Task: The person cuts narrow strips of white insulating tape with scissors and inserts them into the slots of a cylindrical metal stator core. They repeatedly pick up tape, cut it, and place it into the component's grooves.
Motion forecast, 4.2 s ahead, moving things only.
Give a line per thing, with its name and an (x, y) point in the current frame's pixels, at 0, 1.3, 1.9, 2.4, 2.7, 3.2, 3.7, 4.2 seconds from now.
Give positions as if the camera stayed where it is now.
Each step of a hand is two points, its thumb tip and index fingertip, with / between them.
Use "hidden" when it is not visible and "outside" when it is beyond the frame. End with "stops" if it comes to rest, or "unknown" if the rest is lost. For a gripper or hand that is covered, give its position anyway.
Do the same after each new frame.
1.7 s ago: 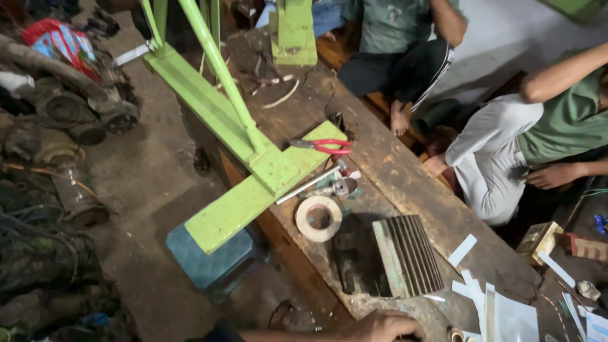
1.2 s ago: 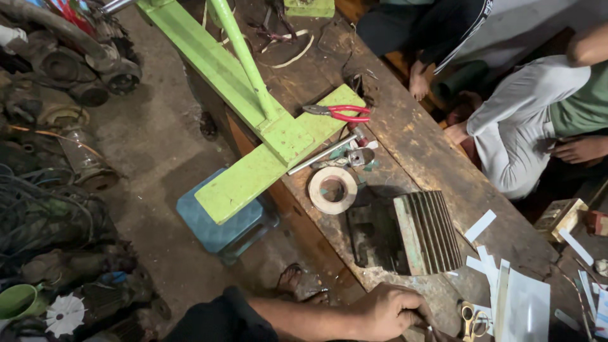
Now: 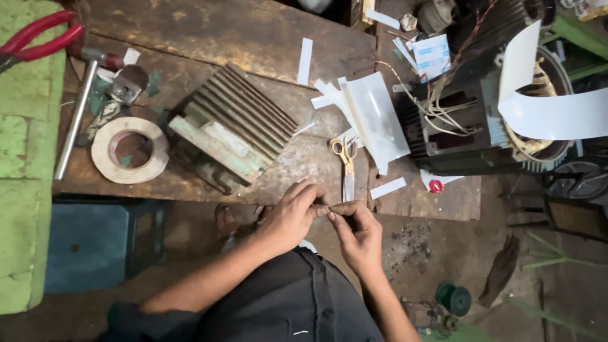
gold-handled scissors: (348, 165) (342, 184) (354, 192) (343, 197) (329, 187) (332, 186) (332, 167) (332, 167)
white insulating strip: (325, 208) (291, 168) (327, 177) (301, 168) (287, 163) (286, 166) (280, 165) (272, 165)
left hand: (323, 209)/(321, 198) (310, 196)/(311, 186) (327, 204)/(318, 191) (318, 166)/(317, 163) (299, 191)/(306, 170) (300, 191)/(302, 180) (309, 165)/(310, 157) (259, 191)/(256, 184)
right hand: (332, 215)/(334, 212) (324, 174)/(323, 164) (326, 182)/(326, 177) (332, 173)/(335, 177) (313, 176)/(323, 171) (316, 175)/(316, 165) (314, 184)/(328, 165) (275, 173)/(277, 159)

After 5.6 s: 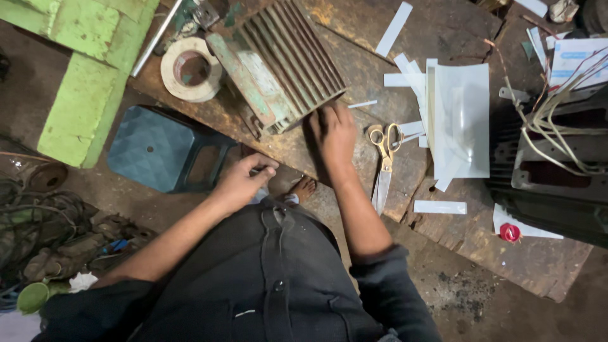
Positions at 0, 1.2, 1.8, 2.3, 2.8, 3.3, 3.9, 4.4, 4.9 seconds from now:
finned metal stator housing: (278, 66) (287, 68) (327, 100) (337, 119) (336, 118) (333, 111) (329, 107) (281, 59) (303, 47)
left hand: (274, 171)/(276, 166) (257, 96)/(256, 61) (276, 131)/(259, 104) (270, 89)/(273, 70) (261, 88)/(275, 72) (268, 92)/(278, 86) (272, 117)/(261, 82) (268, 21)/(247, 14) (279, 5)/outside
right hand: (314, 114)/(321, 107) (321, 124)/(329, 110) (368, 144)/(370, 134) (387, 144)/(386, 136) (398, 144)/(393, 136) (388, 133)/(380, 126) (350, 147)/(354, 143) (308, 114)/(312, 125) (366, 113)/(372, 94)

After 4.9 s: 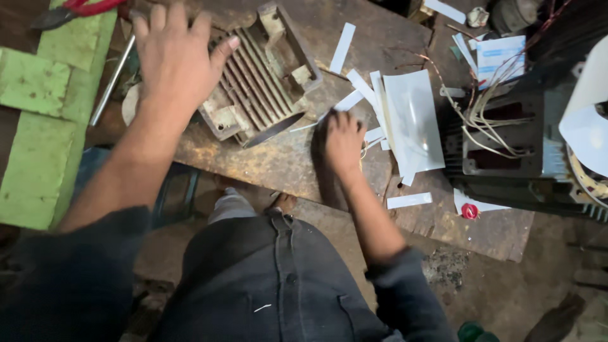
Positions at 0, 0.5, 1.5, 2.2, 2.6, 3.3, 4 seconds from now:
white insulating strip: (349, 101) (289, 174) (308, 163) (300, 187) (290, 196) (291, 197) (328, 182)
left hand: (233, 45)/(204, 23) (281, 171)/(282, 159) (303, 165)/(305, 154) (289, 193)/(294, 175) (281, 195)/(289, 176) (292, 184)/(297, 175) (326, 176)/(329, 171)
right hand: (329, 128)/(331, 109) (302, 189)/(303, 181) (317, 167)/(319, 163) (311, 191)/(314, 186) (316, 201)/(320, 194) (307, 198)/(317, 192) (333, 191)/(333, 188)

